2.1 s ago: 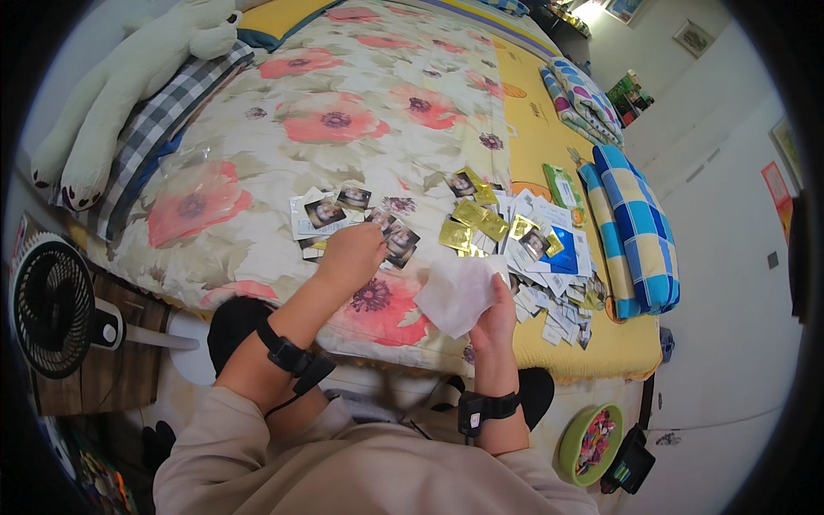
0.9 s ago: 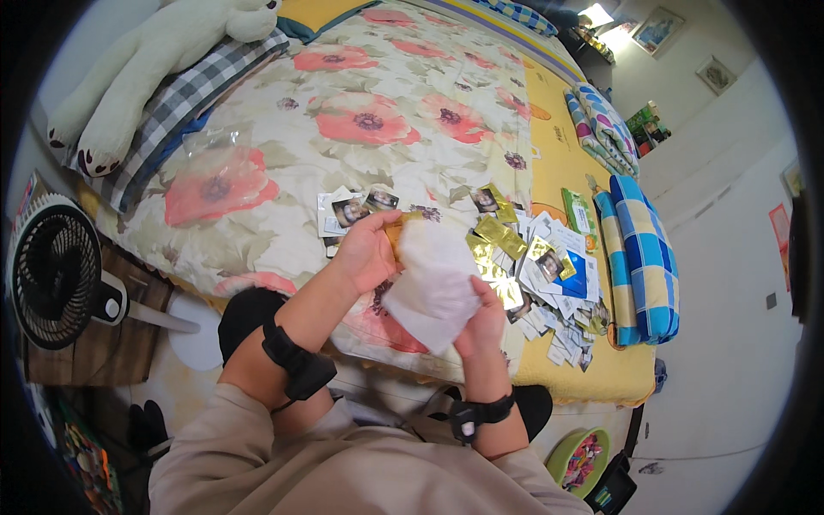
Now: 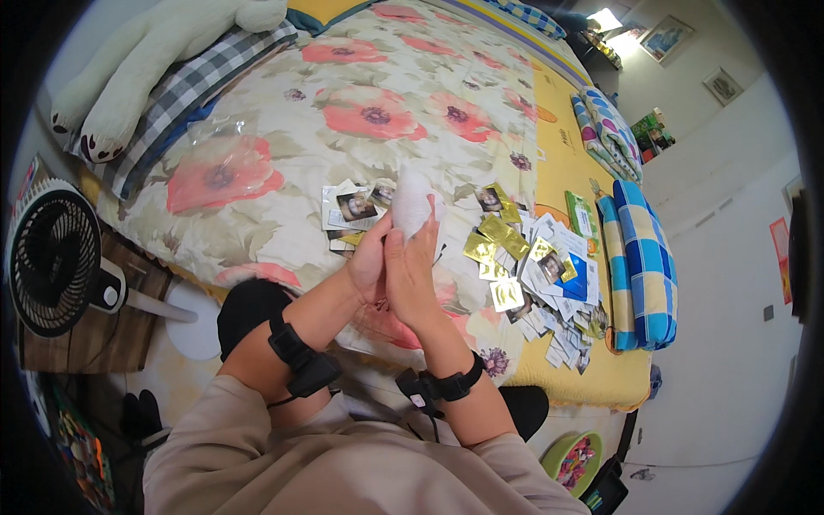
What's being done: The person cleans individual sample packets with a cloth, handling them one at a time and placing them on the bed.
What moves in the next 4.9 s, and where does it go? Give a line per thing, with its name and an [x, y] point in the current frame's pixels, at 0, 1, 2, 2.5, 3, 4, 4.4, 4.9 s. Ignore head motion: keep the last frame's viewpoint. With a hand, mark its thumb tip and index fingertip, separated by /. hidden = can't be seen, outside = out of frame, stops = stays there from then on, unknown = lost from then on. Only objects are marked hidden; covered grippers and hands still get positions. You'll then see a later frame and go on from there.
white cloth wipe: [412, 203] [395, 265] [440, 296] [521, 268] [423, 250] [429, 278] [419, 280] [432, 275]
gold sample packet: hidden hidden [404, 231] [424, 248] [422, 247] [419, 245] [415, 243] [405, 271]
left hand: [392, 200]/[432, 204] [372, 208]/[396, 231] [410, 273]/[413, 254] [414, 248]/[416, 242] [411, 266]/[423, 260] [415, 248]/[418, 245] [410, 239]/[413, 234] [425, 284]/[423, 277]
right hand: [387, 242]/[398, 211] [389, 284]/[397, 266] [489, 282]/[470, 269] [502, 277]/[498, 263] [437, 271]/[438, 259] [447, 276]/[441, 270] [439, 278]/[433, 275] [439, 281]/[446, 272]

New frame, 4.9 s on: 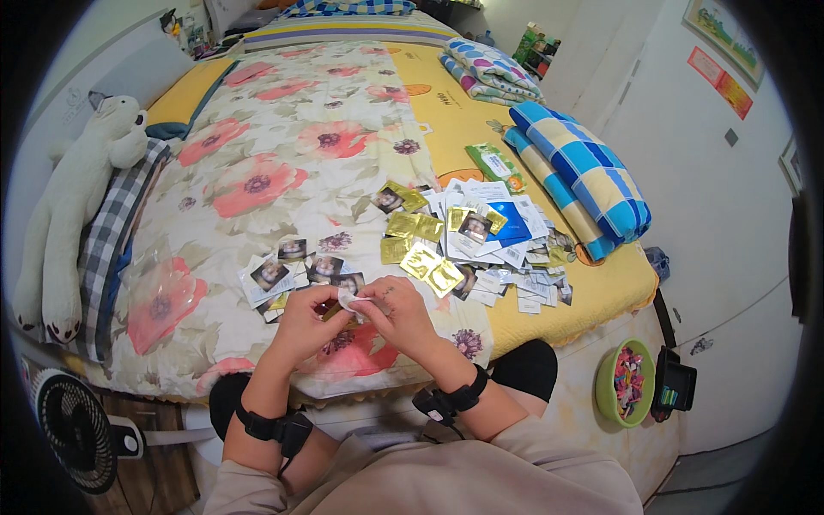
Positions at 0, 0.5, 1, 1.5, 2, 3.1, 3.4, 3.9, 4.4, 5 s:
white cloth wipe: [352, 301] [370, 307] [353, 303] [380, 311] [364, 326] [370, 339] [424, 302] [433, 305] [408, 293] [354, 325]
gold sample packet: [331, 309] [343, 300] [348, 298] [354, 296] [354, 283] [346, 291] [424, 243] [421, 259] stops
left hand: [351, 312]/[346, 307] [348, 299]/[346, 293] [352, 313]/[356, 301] [352, 299]/[349, 301] [344, 286]/[342, 281] [354, 297]/[344, 276] [334, 302]/[321, 268] [337, 311]/[332, 286] [334, 295]/[330, 293] [343, 294]/[338, 301]
right hand: [361, 303]/[364, 292] [367, 301]/[368, 297] [363, 298]/[366, 298] [379, 294]/[376, 295] [370, 305]/[365, 307] [376, 302]/[369, 314] [445, 259]/[434, 267] [453, 277]/[435, 272] [426, 267]/[410, 265] [349, 309]/[359, 310]

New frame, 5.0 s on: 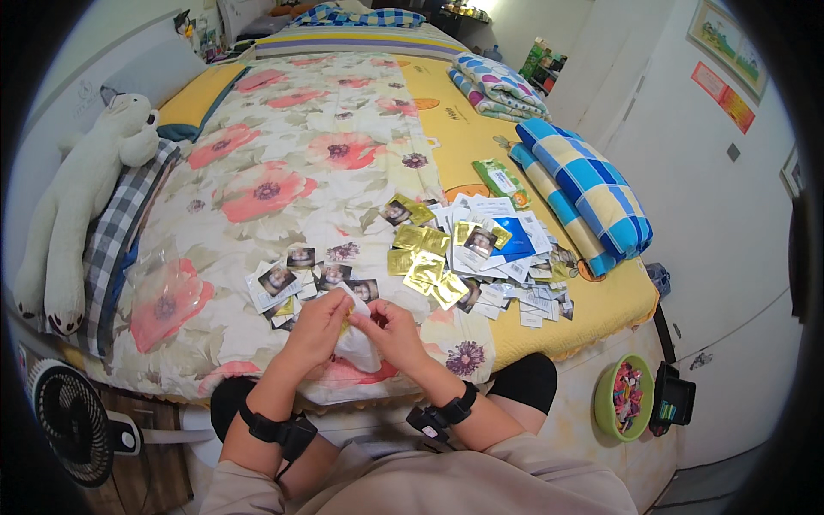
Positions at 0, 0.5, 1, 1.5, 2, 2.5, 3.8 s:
white cloth wipe: [358, 335] [352, 346] [340, 365] [363, 345] [375, 300] [378, 298] [367, 311]
gold sample packet: [344, 323] [349, 307] [343, 308] [354, 302] [370, 333] [375, 336] [353, 315]
left hand: [348, 303]/[343, 310] [336, 291]/[337, 305] [323, 287]/[337, 302] [329, 289]/[339, 298] [383, 337]/[382, 327] [378, 330]/[379, 326] [363, 321]/[359, 290]
right hand: [354, 318]/[363, 319] [357, 318]/[355, 326] [340, 337]/[343, 342] [368, 310]/[368, 317] [373, 312]/[380, 309] [374, 311]/[380, 308] [375, 322]/[382, 316]

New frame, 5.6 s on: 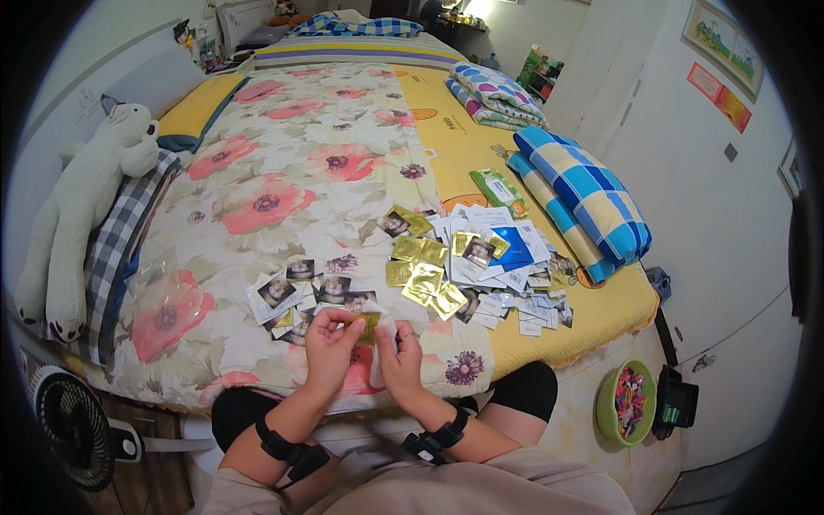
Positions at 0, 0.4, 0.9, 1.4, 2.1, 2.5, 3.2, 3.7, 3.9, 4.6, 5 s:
white cloth wipe: [382, 345] [388, 335] [336, 327] [357, 306] [399, 304] [382, 296] [355, 314] [395, 324] [400, 324] [379, 307] [365, 306]
gold sample packet: [364, 327] [359, 323] [369, 318] [356, 336] [380, 338] [363, 322] [360, 334] [374, 328] [373, 327] [365, 326] [358, 328]
left hand: [360, 323]/[351, 316] [348, 317]/[342, 310] [348, 319]/[367, 310] [344, 315]/[364, 313] [374, 330]/[384, 323] [356, 317]/[362, 306] [345, 319]/[364, 318] [364, 326]/[373, 317] [360, 322]/[367, 314] [352, 317]/[364, 310] [348, 316]/[363, 316]
right hand: [378, 331]/[380, 329] [381, 332]/[384, 332] [356, 341]/[361, 330] [364, 328]/[372, 313] [409, 302]/[412, 298] [392, 321]/[392, 304] [370, 329]/[365, 313] [399, 311]/[399, 299] [401, 313]/[402, 303] [381, 324]/[381, 310] [369, 331]/[367, 311]

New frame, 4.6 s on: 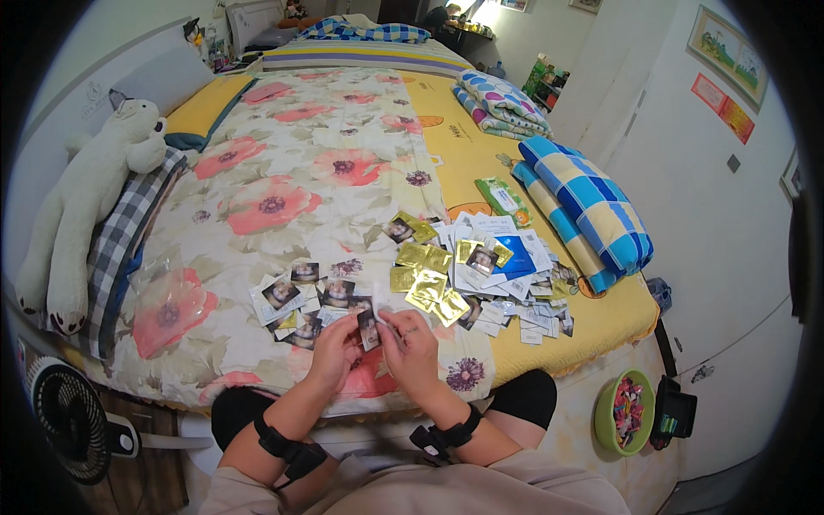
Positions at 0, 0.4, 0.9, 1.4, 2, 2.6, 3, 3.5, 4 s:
white cloth wipe: [384, 312] [369, 310] [358, 321] [392, 327] [399, 314] [379, 319] [403, 347] [391, 386] [429, 361]
gold sample packet: [368, 330] [361, 332] [368, 333] [375, 335] [369, 325] [365, 332] [376, 334] [374, 320] [465, 280]
left hand: [356, 320]/[368, 314] [352, 319]/[366, 320] [360, 321]/[372, 322] [376, 332]/[379, 317] [357, 321]/[364, 308] [365, 327]/[369, 317] [376, 338]/[375, 319] [367, 323]/[363, 305] [336, 329]/[332, 306]
right hand: [385, 328]/[386, 314] [373, 335]/[371, 315] [364, 349]/[362, 329] [396, 325]/[396, 303] [405, 324]/[405, 303] [383, 334]/[381, 313] [411, 329]/[405, 315] [377, 340]/[373, 339] [430, 312]/[414, 328]

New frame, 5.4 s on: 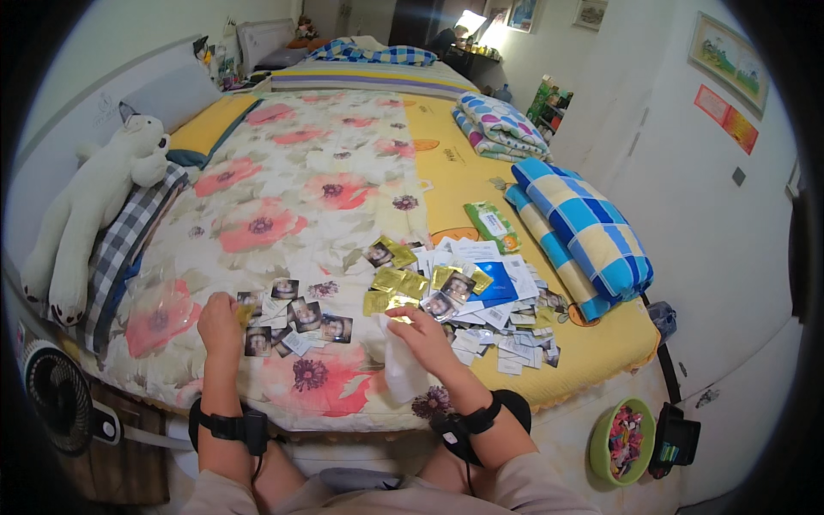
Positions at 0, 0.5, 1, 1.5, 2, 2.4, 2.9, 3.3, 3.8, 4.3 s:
white cloth wipe: [402, 363] [355, 344] [351, 378] [359, 358] [357, 366] [368, 357] [354, 378] [354, 377] [346, 379] [350, 385]
gold sample packet: [242, 312] [273, 323] [309, 335] [349, 347] [353, 350] [354, 346] [347, 352] [348, 354] [350, 352] [354, 358]
left hand: [231, 305]/[231, 305] [340, 360]/[342, 351] [347, 358]/[348, 352] [338, 345]/[338, 342] [353, 364]/[357, 359] [351, 360]/[355, 356] [347, 357]/[346, 338] [344, 358]/[343, 353] [341, 354]/[341, 350] [348, 361]/[346, 349]
right hand: [387, 323]/[393, 313] [354, 359]/[362, 347] [354, 365]/[359, 356] [369, 349]/[370, 347] [367, 354]/[371, 349] [377, 348]/[377, 346] [365, 366]/[370, 358] [366, 366]/[371, 358] [359, 369]/[364, 363] [362, 373]/[366, 366]

